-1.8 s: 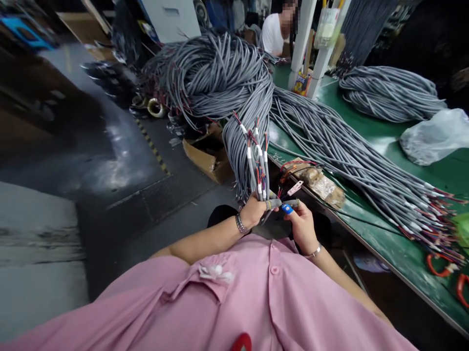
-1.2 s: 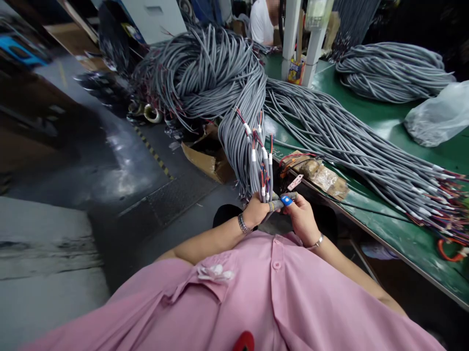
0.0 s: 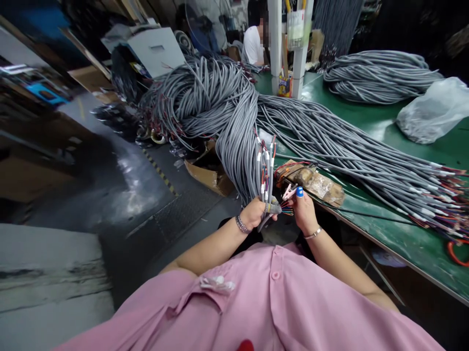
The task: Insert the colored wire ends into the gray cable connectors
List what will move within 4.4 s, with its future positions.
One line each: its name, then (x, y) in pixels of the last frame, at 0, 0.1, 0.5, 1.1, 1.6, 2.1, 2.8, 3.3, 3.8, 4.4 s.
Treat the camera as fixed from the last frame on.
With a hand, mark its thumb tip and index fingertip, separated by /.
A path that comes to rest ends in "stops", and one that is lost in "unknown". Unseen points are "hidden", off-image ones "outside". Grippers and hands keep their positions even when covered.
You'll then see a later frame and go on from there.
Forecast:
bunch of gray cables with white sleeves and colored wire ends: (265, 177) (268, 178) (270, 178) (258, 178) (260, 177) (253, 180) stops

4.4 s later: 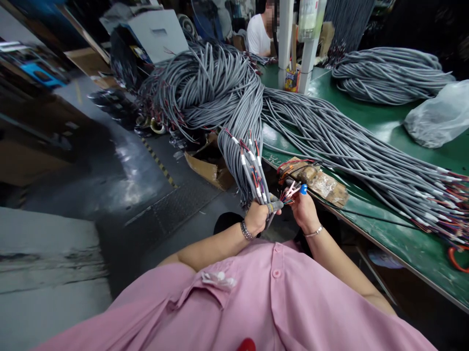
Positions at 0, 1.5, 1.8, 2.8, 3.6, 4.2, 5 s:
bunch of gray cables with white sleeves and colored wire ends: (254, 175) (250, 175) (251, 175) (266, 183) (260, 174) (261, 175) (264, 180)
left hand: (283, 203)/(278, 205) (280, 202)/(276, 203) (281, 203)/(277, 205) (282, 218)/(278, 217) (285, 205)/(278, 208) (286, 205)/(279, 209) (282, 215)/(280, 217)
right hand: (303, 186)/(291, 188) (299, 185)/(293, 187) (301, 186)/(293, 188) (280, 214)/(279, 211) (303, 183)/(290, 188) (303, 186)/(291, 192) (283, 210)/(280, 210)

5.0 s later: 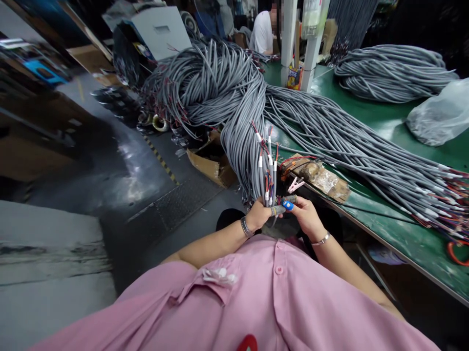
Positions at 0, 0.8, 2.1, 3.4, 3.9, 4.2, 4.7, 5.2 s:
bunch of gray cables with white sleeves and colored wire ends: (267, 175) (264, 176) (257, 169) (263, 170) (258, 169) stops
left hand: (285, 209)/(282, 211) (285, 206)/(282, 208) (283, 200)/(278, 203) (285, 202)/(279, 205) (285, 197)/(281, 201) (286, 197)/(282, 203) (282, 197)/(278, 200) (284, 196)/(279, 200)
right hand: (286, 204)/(283, 205) (285, 203)/(286, 205) (310, 181)/(293, 188) (309, 182)/(294, 188) (303, 181)/(293, 185) (307, 182)/(295, 186) (304, 183)/(295, 187) (303, 181)/(294, 184)

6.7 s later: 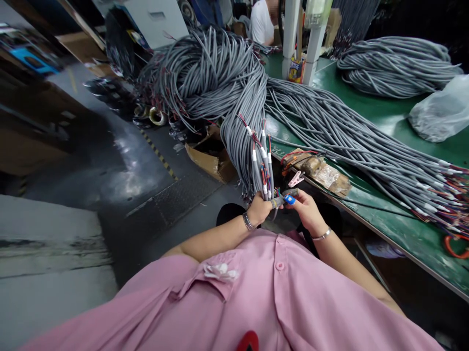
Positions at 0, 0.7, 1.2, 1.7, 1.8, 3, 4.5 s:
bunch of gray cables with white sleeves and colored wire ends: (262, 169) (257, 169) (252, 166) (261, 163) (262, 163) (260, 164) (253, 165)
left hand: (285, 199)/(282, 202) (284, 197)/(280, 199) (281, 193)/(277, 194) (288, 192)/(283, 195) (289, 192)/(284, 195) (287, 191)/(283, 195) (284, 191)/(279, 194)
right hand: (288, 199)/(286, 197) (286, 194)/(286, 195) (301, 188)/(294, 191) (309, 177)/(295, 182) (308, 175)/(295, 179) (303, 176)/(296, 178) (313, 177)/(297, 179)

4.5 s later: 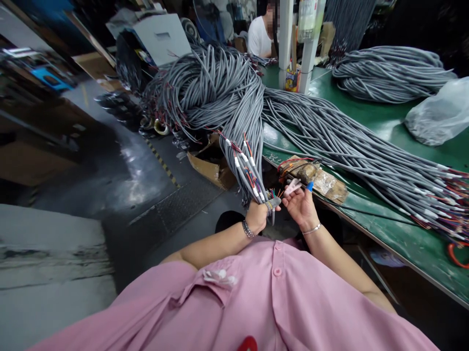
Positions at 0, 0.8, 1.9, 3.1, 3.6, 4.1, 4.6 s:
bunch of gray cables with white sleeves and colored wire ends: (249, 174) (247, 180) (248, 175) (200, 184) (260, 183) (258, 182) (241, 179)
single gray cable with colored wire ends: hidden hidden hidden (272, 219) (278, 213) (271, 215) (269, 205)
left hand: (280, 199)/(276, 202) (272, 210)/(273, 206) (269, 207)/(269, 202) (223, 203)/(228, 200) (281, 217)/(280, 214) (278, 218)/(274, 218) (272, 204)/(270, 203)
right hand: (309, 184)/(294, 186) (286, 214)/(283, 210) (255, 205)/(256, 196) (278, 230)/(276, 227) (285, 212)/(285, 210) (275, 206)/(277, 206) (277, 209)/(278, 209)

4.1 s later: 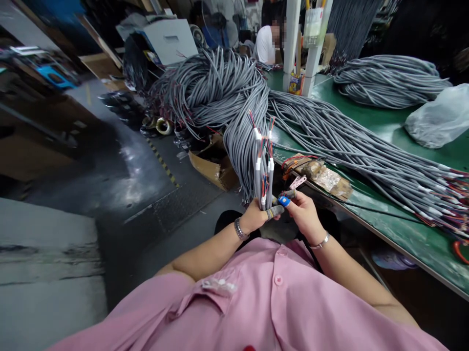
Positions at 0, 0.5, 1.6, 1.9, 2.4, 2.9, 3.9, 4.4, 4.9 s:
bunch of gray cables with white sleeves and colored wire ends: (264, 175) (247, 172) (249, 170) (248, 171) (261, 169) (268, 175) (257, 171) (251, 170) (260, 171)
single gray cable with colored wire ends: (277, 208) (275, 198) (276, 201) (274, 199) (279, 202) (276, 207) (278, 201) (275, 198) (276, 203)
left hand: (284, 211)/(279, 212) (277, 197)/(275, 197) (279, 199)/(275, 201) (277, 197)/(273, 200) (283, 201)/(277, 201) (282, 208)/(278, 208) (281, 201)/(277, 203) (279, 198)/(275, 200) (279, 203)/(274, 205)
right hand: (281, 199)/(282, 200) (283, 202)/(283, 203) (284, 199)/(283, 201) (282, 203)/(283, 204) (294, 201)/(291, 199) (281, 201)/(282, 203) (285, 199)/(284, 198) stops

